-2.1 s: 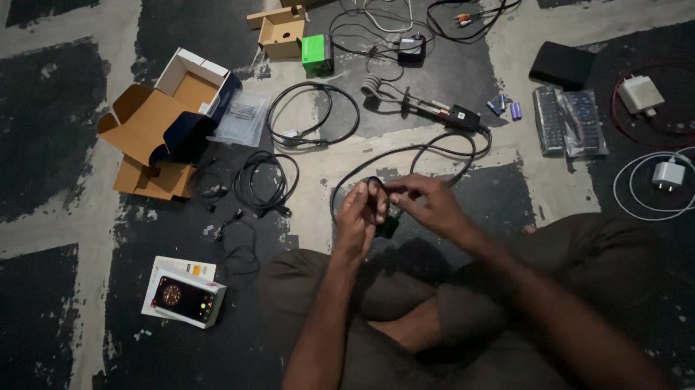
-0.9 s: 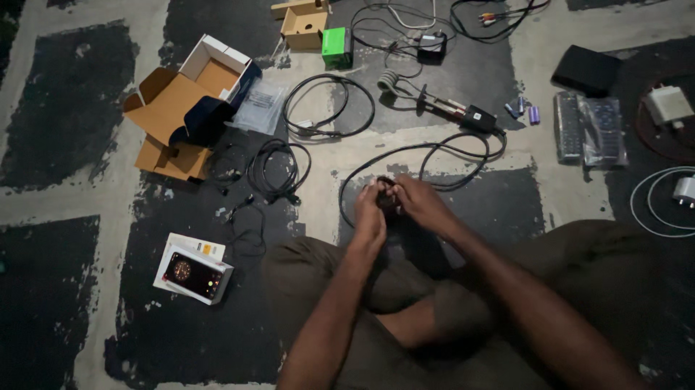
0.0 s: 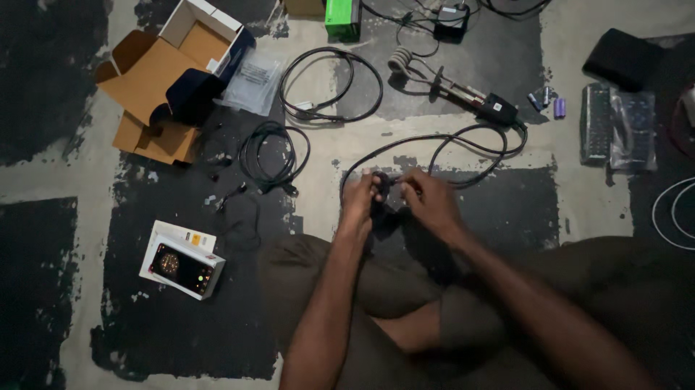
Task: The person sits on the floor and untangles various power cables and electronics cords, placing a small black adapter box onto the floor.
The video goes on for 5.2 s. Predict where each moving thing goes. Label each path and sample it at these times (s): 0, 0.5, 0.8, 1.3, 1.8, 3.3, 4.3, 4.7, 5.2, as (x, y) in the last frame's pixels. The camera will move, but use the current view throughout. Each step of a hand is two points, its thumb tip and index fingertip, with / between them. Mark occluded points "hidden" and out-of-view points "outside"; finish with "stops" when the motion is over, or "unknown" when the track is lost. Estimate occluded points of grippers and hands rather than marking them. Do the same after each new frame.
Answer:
black power adapter with bundled cord: (383, 206) (383, 197) (386, 191) (380, 189) (395, 185) (406, 193) (404, 199) stops
left hand: (367, 169)/(377, 183) (364, 171)/(371, 178) (362, 171)/(372, 175) (364, 172)/(370, 171) (382, 171)/(370, 161) (410, 181)/(408, 187) (400, 175)/(410, 181) stops
right hand: (404, 186)/(404, 183) (391, 208)/(391, 188) (389, 200)/(397, 181) (394, 202)/(389, 183) (404, 177)/(403, 165) (414, 170)/(412, 165) stops

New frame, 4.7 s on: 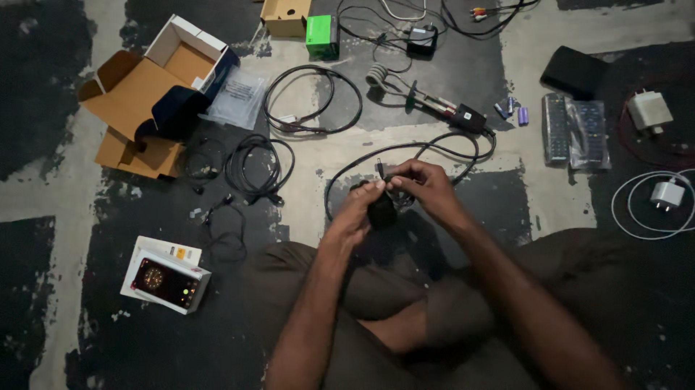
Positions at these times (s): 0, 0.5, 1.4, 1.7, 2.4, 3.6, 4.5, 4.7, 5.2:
black power adapter with bundled cord: (382, 207) (382, 209) (383, 209) (378, 210) (377, 219) (388, 217) (688, 328) (666, 321) (648, 313)
left hand: (381, 183)/(388, 188) (382, 184)/(392, 188) (380, 184)/(389, 191) (376, 184)/(385, 189) (375, 193)/(386, 198) (381, 187)/(391, 191) outside outside (687, 299)/(684, 310)
right hand: (395, 180)/(388, 173) (394, 178)/(391, 171) (391, 180)/(387, 173) (391, 183)/(384, 176) (395, 190)/(395, 190) (410, 194)/(409, 184) outside outside outside

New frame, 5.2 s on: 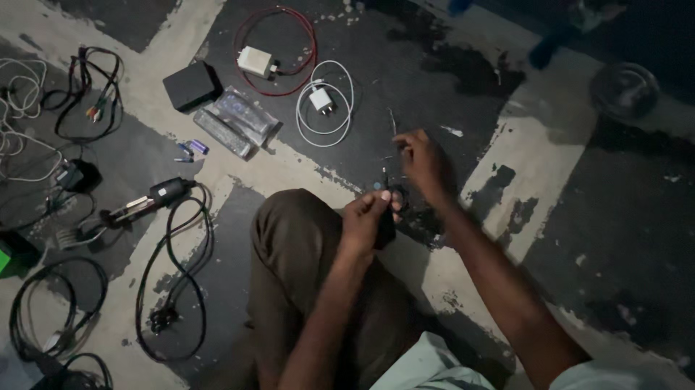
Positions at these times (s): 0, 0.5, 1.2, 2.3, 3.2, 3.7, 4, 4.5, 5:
black power adapter with bundled cord: (384, 222) (375, 251) (221, 360) (194, 370) (152, 375) (153, 367) (159, 359) (176, 366) (154, 372)
thin twist tie: (394, 124) (384, 130) (170, 363) (172, 346) (164, 351) (160, 352) (164, 348) (167, 341) (161, 356)
left hand: (386, 194)/(396, 199) (357, 220)/(369, 227) (176, 349)/(196, 344) (178, 351)/(189, 342) (155, 359)/(156, 358) (157, 351)/(159, 354) (166, 345)/(170, 348) (162, 351)/(164, 346) (157, 358)/(153, 355)
right hand: (404, 149)/(396, 138) (402, 148)/(401, 144) (163, 340)/(163, 334) (157, 334)/(148, 335) (166, 369)/(148, 352) (162, 357)/(154, 354) (161, 357)/(154, 354) (164, 341)/(164, 334) (160, 352)/(153, 350)

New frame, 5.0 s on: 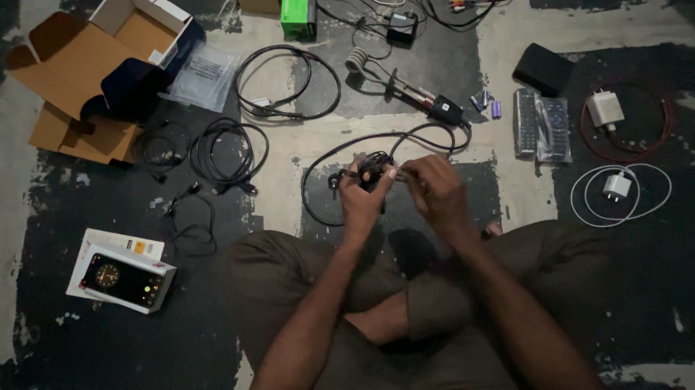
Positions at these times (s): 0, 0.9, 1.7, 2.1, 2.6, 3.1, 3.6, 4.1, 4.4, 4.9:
black power adapter with bundled cord: (375, 177) (380, 183) (386, 174) (388, 178) (387, 173) (394, 179) stops
thin twist tie: (399, 174) (403, 173) (410, 174) (414, 180) (412, 177) (418, 185) (423, 184) (421, 180) stops
left hand: (394, 172)/(383, 167) (395, 174)/(386, 171) (407, 176)/(392, 173) (409, 177)/(398, 171) (409, 176)/(397, 168) (415, 183)/(398, 169) (419, 184)/(406, 174) (416, 186)/(405, 173) stops
right hand: (406, 173)/(408, 166) (409, 170)/(413, 161) (414, 178)/(414, 172) (413, 197)/(415, 194) (414, 198)/(412, 189) (419, 194)/(420, 185) (422, 187)/(428, 179) (427, 180)/(432, 173) (422, 185)/(429, 180) (427, 177)/(433, 176)

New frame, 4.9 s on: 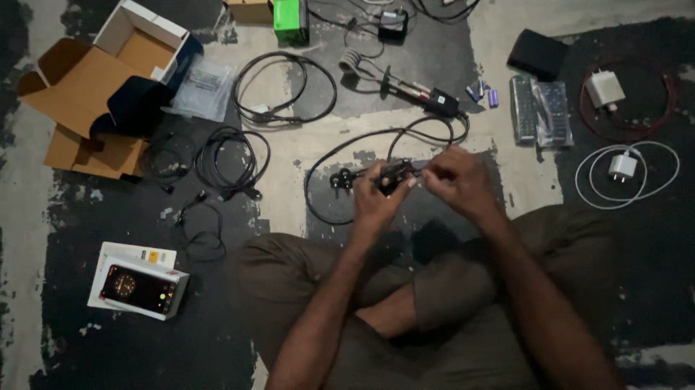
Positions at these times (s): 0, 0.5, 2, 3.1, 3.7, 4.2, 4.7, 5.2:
black power adapter with bundled cord: (393, 179) (391, 181) (396, 200) (394, 189) (395, 201) (385, 222) (384, 224) (389, 218)
thin twist tie: (419, 177) (417, 181) (428, 168) (401, 184) (403, 180) (398, 196) stops
left hand: (413, 181)/(401, 174) (412, 180)/(399, 175) (389, 181)/(400, 179) (389, 173)/(395, 174) (399, 184)/(400, 179) (397, 204)/(402, 202) (401, 206)/(405, 203) (398, 206)/(404, 197)
right hand: (427, 176)/(433, 174) (422, 190)/(427, 183) (438, 159)/(435, 158) (418, 193)/(414, 183) (409, 186)/(413, 182) (409, 208)/(401, 198) (404, 211)/(404, 200) (402, 202)/(401, 189)

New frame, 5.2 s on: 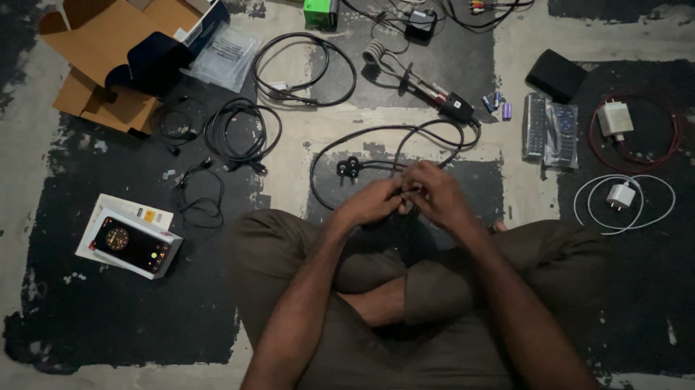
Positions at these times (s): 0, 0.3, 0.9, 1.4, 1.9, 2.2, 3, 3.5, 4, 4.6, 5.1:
black power adapter with bundled cord: (391, 209) (393, 202) (390, 194) (386, 193) (396, 190) (398, 184) (404, 195) (402, 204) (396, 204) (401, 179) (396, 176)
thin twist tie: (404, 190) (399, 174) (408, 172) (403, 178) (413, 184) (415, 178) (413, 180) (415, 192) (405, 195) (417, 173) (410, 170)
left hand: (401, 200)/(407, 192) (398, 191)/(395, 169) (404, 173)/(409, 174) (401, 180)/(403, 176) (411, 190)/(409, 179) (410, 183)/(408, 175) (410, 190)/(407, 188) (411, 202)/(409, 197) (401, 200)/(400, 193) (412, 180)/(407, 170) (407, 181)/(406, 169)
right hand: (406, 195)/(407, 182) (405, 189)/(404, 177) (413, 172)/(414, 166) (408, 180)/(407, 171) (416, 182)/(418, 175) (418, 175)/(425, 156) (425, 186)/(411, 177) (426, 196)/(421, 189) (412, 200)/(413, 193) (426, 174)/(426, 176) (419, 178)/(418, 169)

